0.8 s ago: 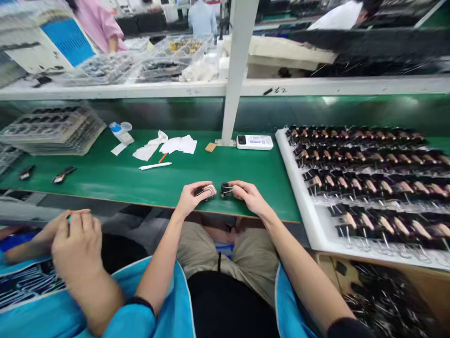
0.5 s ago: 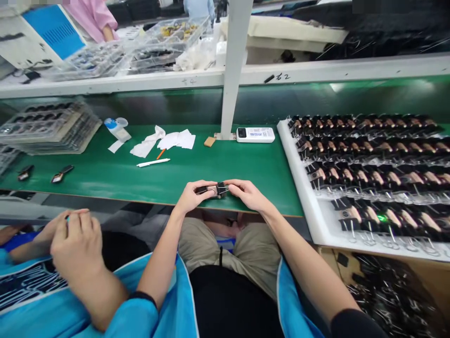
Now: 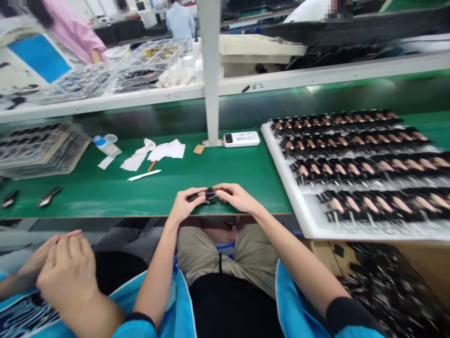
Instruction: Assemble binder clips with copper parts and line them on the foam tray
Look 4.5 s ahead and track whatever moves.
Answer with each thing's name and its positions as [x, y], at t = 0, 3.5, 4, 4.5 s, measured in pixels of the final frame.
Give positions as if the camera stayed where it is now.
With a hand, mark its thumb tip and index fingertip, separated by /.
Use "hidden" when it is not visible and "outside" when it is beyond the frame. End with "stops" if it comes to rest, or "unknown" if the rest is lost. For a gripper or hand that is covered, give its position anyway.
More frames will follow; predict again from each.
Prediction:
left hand: [205, 198]/[206, 191] [280, 208]/[284, 189] [308, 215]/[306, 210] [336, 212]/[315, 193]

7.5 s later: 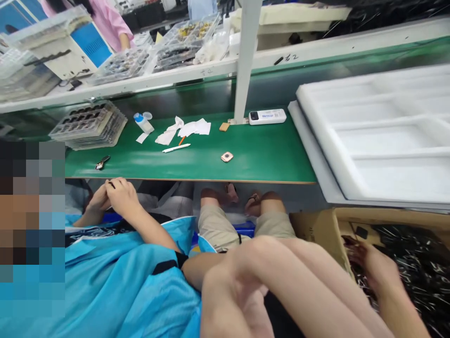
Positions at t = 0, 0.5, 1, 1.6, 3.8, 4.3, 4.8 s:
copper square part: [226, 157] [226, 157] [227, 158] [241, 149] [248, 151] [245, 158] [243, 160]
black binder clip: hidden hidden [442, 229] [254, 150] [239, 156] [235, 162] [233, 163]

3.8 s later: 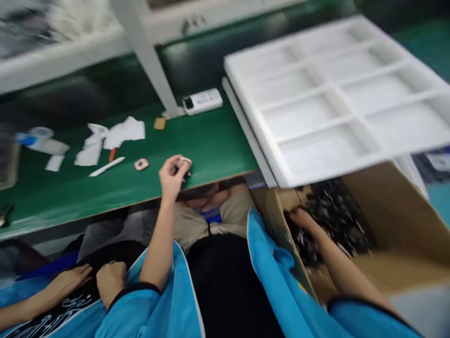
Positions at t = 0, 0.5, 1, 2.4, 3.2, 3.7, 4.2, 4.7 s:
white foam compartment tray: [334, 99] [334, 99] [334, 99] [334, 99] [318, 102] [327, 109] [325, 104] [325, 104]
copper square part: [184, 163] [187, 172] [186, 174] [190, 179] [183, 177] [185, 176] stops
black binder clip: [177, 171] [171, 180] [168, 182] [175, 182] [171, 180] [173, 180] [173, 183] [177, 181]
black binder clip: hidden hidden [251, 201] [193, 177] [190, 172] [192, 174] stops
left hand: [189, 170]/[181, 163] [185, 171]/[182, 166] [186, 173]/[184, 167] [190, 178]/[193, 173] [186, 174]/[187, 169] [187, 174]/[188, 169] [188, 175]/[190, 170] [189, 176]/[192, 170]

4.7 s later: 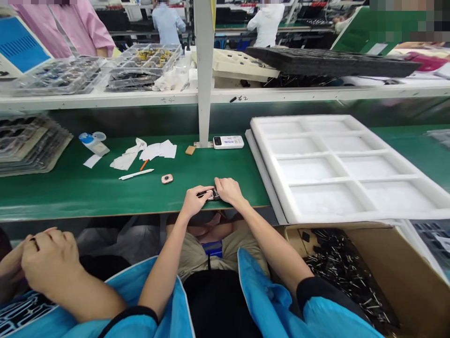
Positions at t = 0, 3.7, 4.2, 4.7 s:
copper square part: [210, 194] [357, 123] stops
black binder clip: [201, 194] [351, 121] stops
black binder clip: [216, 193] [362, 125] stops
copper square part: [167, 178] [200, 184] stops
black binder clip: hidden hidden [343, 258] [216, 184]
left hand: [211, 192]/[214, 189] [202, 183]/[200, 180] [202, 186]/[199, 180] [200, 185]/[197, 179]

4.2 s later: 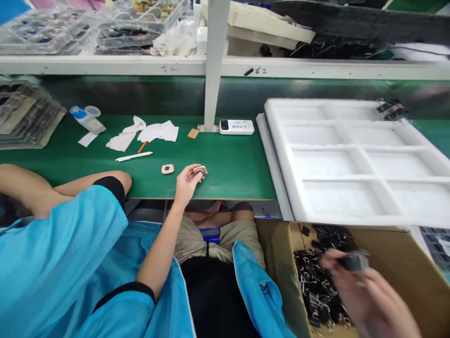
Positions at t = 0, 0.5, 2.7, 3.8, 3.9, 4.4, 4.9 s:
copper square part: [200, 171] [200, 170] [205, 169] [207, 182] [207, 182] [208, 185] [211, 187]
black binder clip: [354, 262] [218, 172] [200, 180] [196, 181] [196, 182] [197, 183] [200, 185]
left hand: [203, 173]/[200, 167] [201, 172]/[198, 165] [209, 170]/[204, 162] [208, 181]/[209, 175] [208, 182]/[210, 176] [211, 184]/[213, 178] [217, 189]/[217, 184]
right hand: [360, 273]/[341, 265] [225, 170]/[222, 176] [285, 235]/[287, 241] [227, 177]/[220, 179] [226, 178]/[219, 179] [223, 180]/[216, 181] [219, 187]/[214, 183]

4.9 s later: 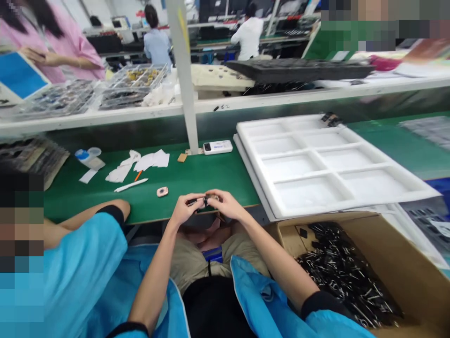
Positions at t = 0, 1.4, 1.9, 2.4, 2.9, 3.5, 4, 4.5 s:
copper square part: [201, 202] [325, 111] [327, 117] stops
black binder clip: [191, 202] [319, 111] [322, 115] stops
black binder clip: [209, 201] hidden [331, 121] stops
copper square part: [162, 192] hidden hidden [179, 192] [197, 188] [194, 190] [195, 193] [191, 194]
black binder clip: hidden hidden hidden hidden hidden hidden [265, 247] [203, 193]
right hand: [207, 200]/[204, 198] [326, 114]/[328, 115] outside [321, 238]/[326, 236] [352, 244]/[363, 249] [359, 242]/[360, 245] [273, 243]/[275, 261] [206, 191]/[206, 193]

